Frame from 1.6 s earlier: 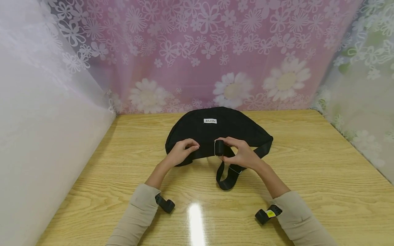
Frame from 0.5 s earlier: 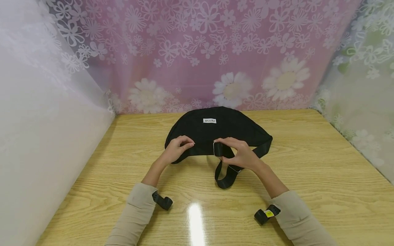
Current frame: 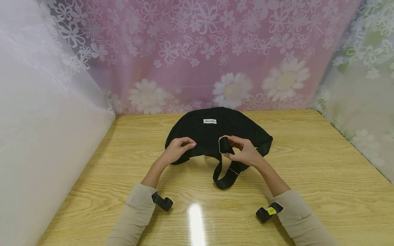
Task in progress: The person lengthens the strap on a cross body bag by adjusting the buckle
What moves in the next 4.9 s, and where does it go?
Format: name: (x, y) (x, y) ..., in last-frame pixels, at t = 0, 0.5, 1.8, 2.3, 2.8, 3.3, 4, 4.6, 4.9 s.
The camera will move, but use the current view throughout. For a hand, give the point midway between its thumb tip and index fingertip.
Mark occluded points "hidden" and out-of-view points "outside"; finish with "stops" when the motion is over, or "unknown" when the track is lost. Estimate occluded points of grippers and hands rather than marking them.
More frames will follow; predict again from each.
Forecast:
left hand: (199, 146) (199, 146) (189, 144) (214, 146) (221, 146) (221, 145) (217, 148) (218, 149) (218, 151)

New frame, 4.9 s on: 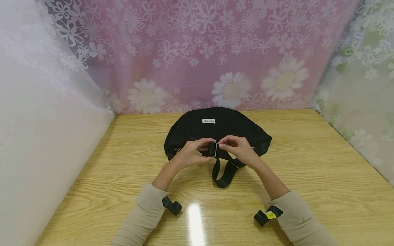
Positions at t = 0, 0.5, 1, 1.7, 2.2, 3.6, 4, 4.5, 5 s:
left hand: (217, 150) (215, 150) (214, 150) (215, 151) (216, 152) (218, 152) (216, 149) (216, 150) (210, 147)
right hand: (223, 145) (225, 147) (223, 147) (223, 148) (222, 149) (223, 147) (219, 150) (217, 153) (219, 151)

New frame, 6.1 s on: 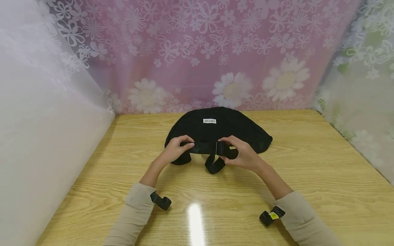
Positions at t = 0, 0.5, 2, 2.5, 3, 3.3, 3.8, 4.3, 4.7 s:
left hand: (198, 144) (199, 144) (194, 142) (191, 142) (188, 140) (185, 140) (183, 140) (182, 140) (186, 143)
right hand: (225, 150) (226, 150) (231, 148) stops

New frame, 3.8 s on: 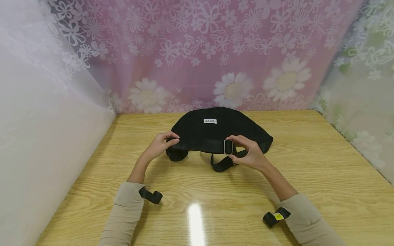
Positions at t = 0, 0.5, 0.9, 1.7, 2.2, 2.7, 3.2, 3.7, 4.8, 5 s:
left hand: (183, 140) (182, 140) (187, 143) (223, 152) (224, 153) (223, 152) stops

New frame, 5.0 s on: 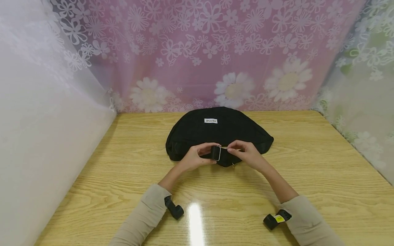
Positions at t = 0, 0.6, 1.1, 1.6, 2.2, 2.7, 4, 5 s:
left hand: (221, 153) (221, 153) (220, 154) (215, 151) (206, 149) (203, 147) (196, 146) (193, 185)
right hand: (232, 150) (227, 151) (223, 155) (226, 154) (229, 154) (229, 154) (230, 152) (235, 183)

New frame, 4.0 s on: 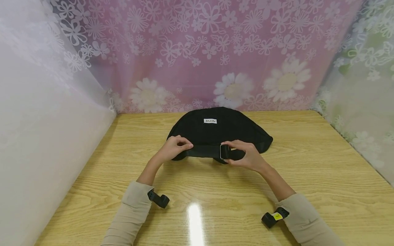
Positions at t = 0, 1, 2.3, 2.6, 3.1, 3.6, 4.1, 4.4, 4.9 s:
left hand: (196, 146) (193, 184) (203, 212) (207, 229) (217, 219) (186, 169) (172, 178) (205, 224) (210, 243)
right hand: (230, 152) (234, 183) (270, 171) (285, 170) (286, 169) (281, 178) (292, 175) (284, 180) (296, 178)

